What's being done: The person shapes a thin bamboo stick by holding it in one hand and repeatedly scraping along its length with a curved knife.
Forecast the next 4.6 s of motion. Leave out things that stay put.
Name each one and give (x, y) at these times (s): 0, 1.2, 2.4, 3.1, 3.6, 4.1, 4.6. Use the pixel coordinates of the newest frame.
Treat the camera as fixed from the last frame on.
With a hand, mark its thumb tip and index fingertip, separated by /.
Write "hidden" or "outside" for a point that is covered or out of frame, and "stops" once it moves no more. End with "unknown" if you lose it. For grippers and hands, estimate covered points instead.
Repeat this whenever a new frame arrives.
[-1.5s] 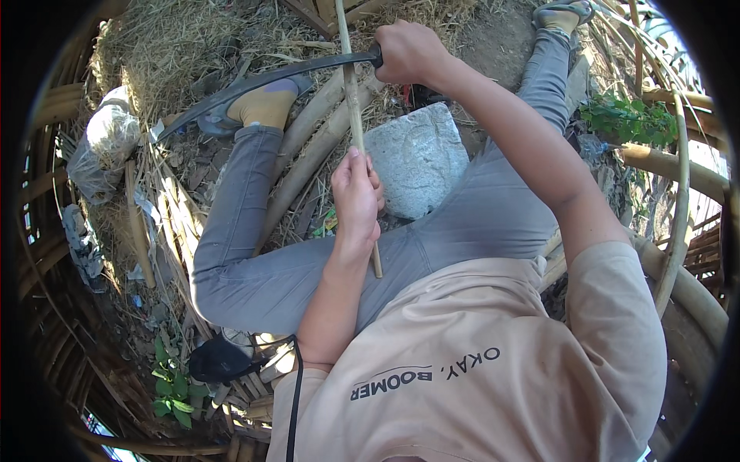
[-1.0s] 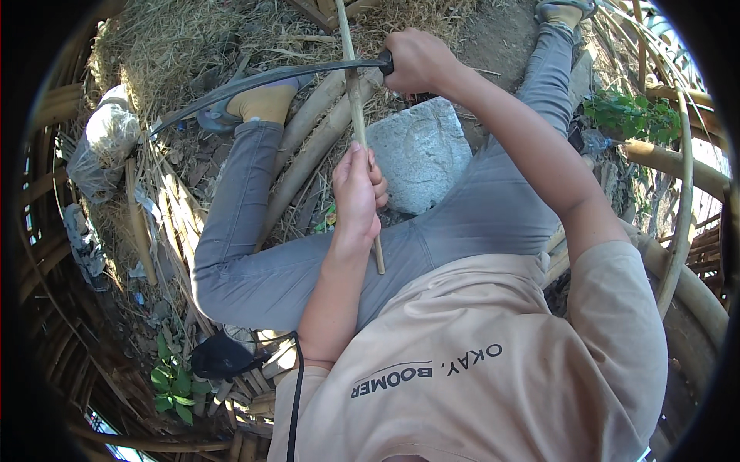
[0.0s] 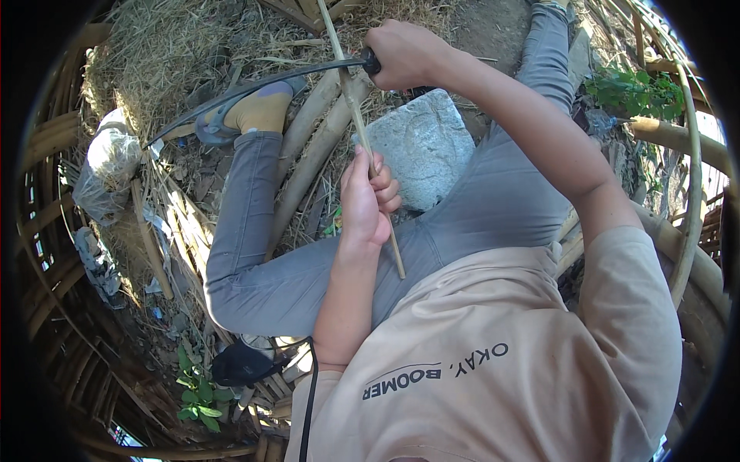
curved knife with black handle: (275, 76) (284, 74) (296, 13) (300, 8) (296, 14) (287, 43) (288, 23)
right hand: (383, 72)/(385, 59) (400, 65)/(404, 53) (398, 33)/(410, 24) (400, 37)/(407, 30) (398, 33)/(403, 25) (397, 49)/(408, 39) (395, 38)/(405, 29)

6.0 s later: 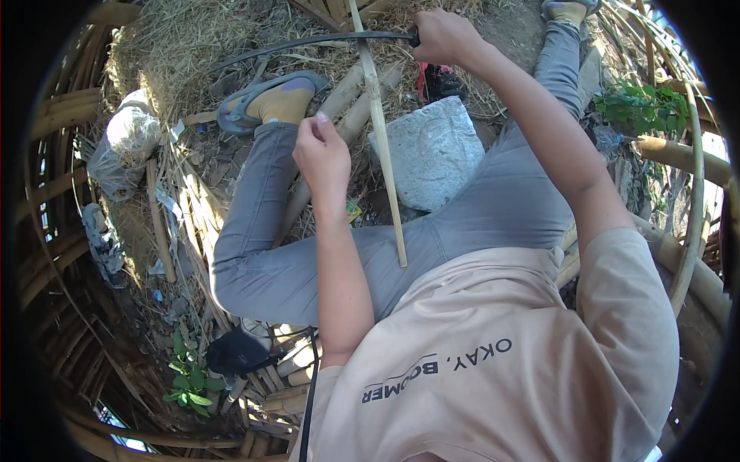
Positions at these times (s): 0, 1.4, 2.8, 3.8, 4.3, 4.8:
thin bamboo stick: (378, 118) (371, 112) (370, 112) (409, 158) (376, 125) (372, 128)
curved knife with black handle: (321, 38) (316, 65) (324, 55) (369, 91) (338, 37) (329, 54)
left hand: (323, 118)/(334, 128) (363, 113)/(383, 133) (360, 104)/(384, 128) (406, 161)/(418, 171) (378, 129)/(402, 139) (379, 130)/(400, 136)
right hand: (424, 49)/(430, 37) (417, 64)/(421, 52) (418, 37)/(417, 24) (450, 69)/(449, 58) (456, 39)/(462, 30) (430, 65)/(433, 57)

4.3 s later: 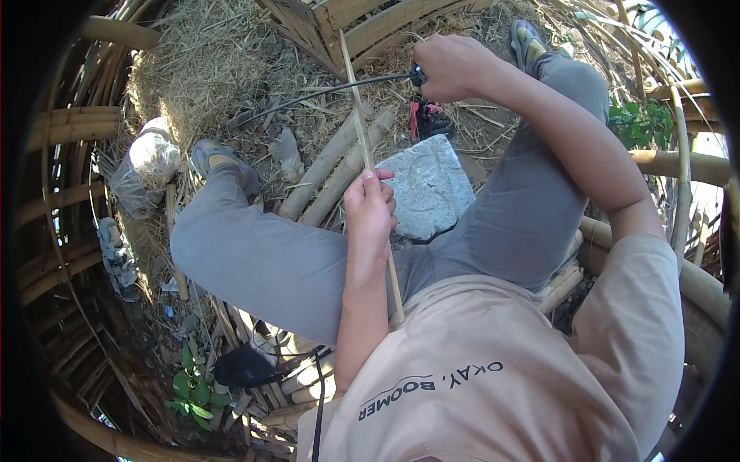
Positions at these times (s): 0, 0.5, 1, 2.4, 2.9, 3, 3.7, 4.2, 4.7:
curved knife with black handle: (335, 88) (329, 101) (328, 124) (324, 84) (335, 104) (327, 103) (315, 108) (310, 113) (327, 74)
left hand: (369, 169)/(389, 176) (371, 169)/(390, 173) (376, 175)/(391, 182) (391, 185)/(401, 186) (387, 208)/(397, 216) (387, 207)/(395, 215) (378, 197)/(380, 201) (377, 195)/(377, 202) (379, 201)/(380, 208)
right hand: (433, 85)/(440, 74) (415, 108)/(419, 100) (412, 114)/(412, 103) (411, 84)/(413, 73) (417, 93)/(417, 85) (413, 96)/(414, 89) (395, 110)/(407, 97) (397, 97)/(399, 85) (411, 77)/(413, 67)

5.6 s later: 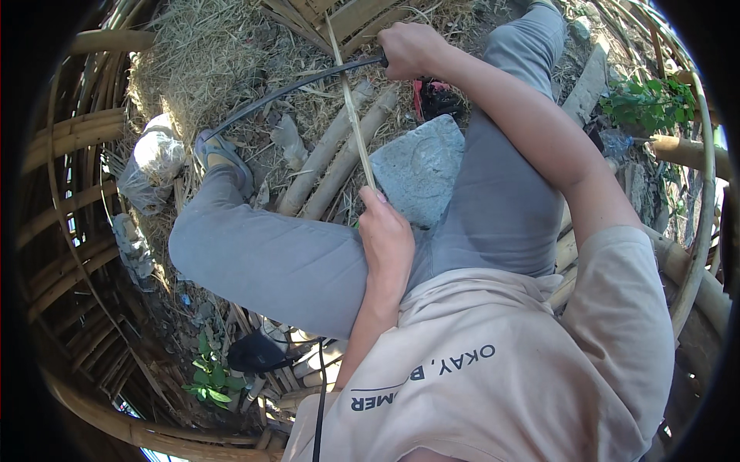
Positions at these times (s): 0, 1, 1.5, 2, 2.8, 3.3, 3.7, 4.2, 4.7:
curved knife with black handle: (303, 82) (312, 46) (302, 73) (297, 87) (298, 99) (309, 55) (295, 109) (295, 105) (296, 94)
right hand: (392, 65)/(396, 51) (401, 52)/(404, 40) (397, 65)/(399, 52) (394, 72)/(396, 61) (394, 77)/(393, 63) (402, 59)/(403, 47) (389, 76)/(387, 64) (390, 79)/(391, 66) (393, 75)/(394, 63)

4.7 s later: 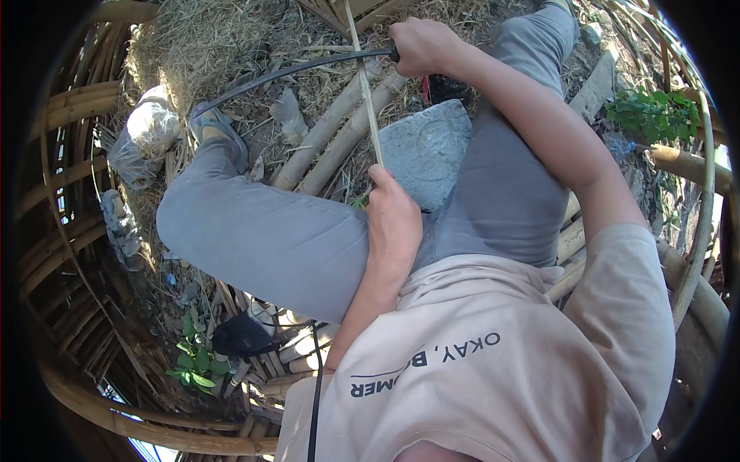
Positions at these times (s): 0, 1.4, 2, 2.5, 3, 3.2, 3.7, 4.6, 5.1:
curved knife with black handle: (303, 66) (316, 43) (308, 53) (302, 74) (304, 72) (301, 76) (301, 75) (301, 71) (305, 67)
left hand: (391, 182)/(387, 178) (399, 182)/(392, 179) (402, 182)/(391, 177) (410, 182)/(394, 178) (406, 178)/(390, 178) (404, 178)/(388, 175) (406, 178)/(390, 180) (396, 168)/(387, 178) (408, 177)/(390, 181)

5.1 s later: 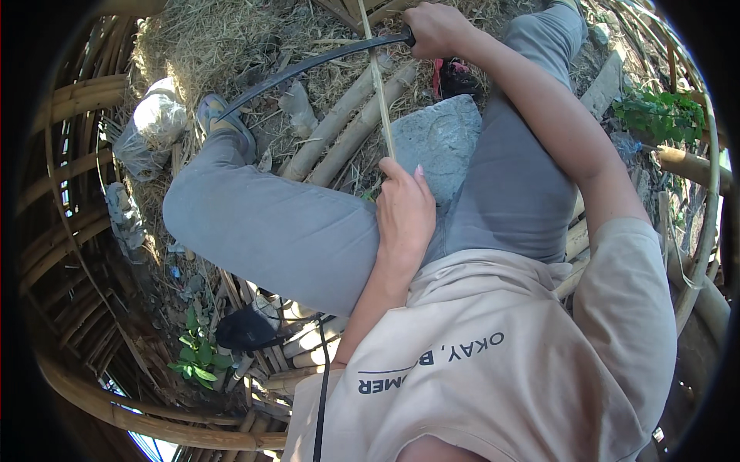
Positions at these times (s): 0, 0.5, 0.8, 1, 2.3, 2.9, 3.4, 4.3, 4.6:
curved knife with black handle: (317, 59) (319, 44) (334, 6) (315, 58) (329, 7) (327, 22) (321, 17) (331, 15) (311, 73)
right hand: (420, 44)/(427, 34) (418, 43)/(424, 34) (423, 26)/(427, 16) (418, 45)/(424, 33) (423, 26)/(428, 20) (417, 33)/(427, 26) (409, 31)/(413, 22) (423, 33)/(432, 24) (412, 50)/(411, 38)

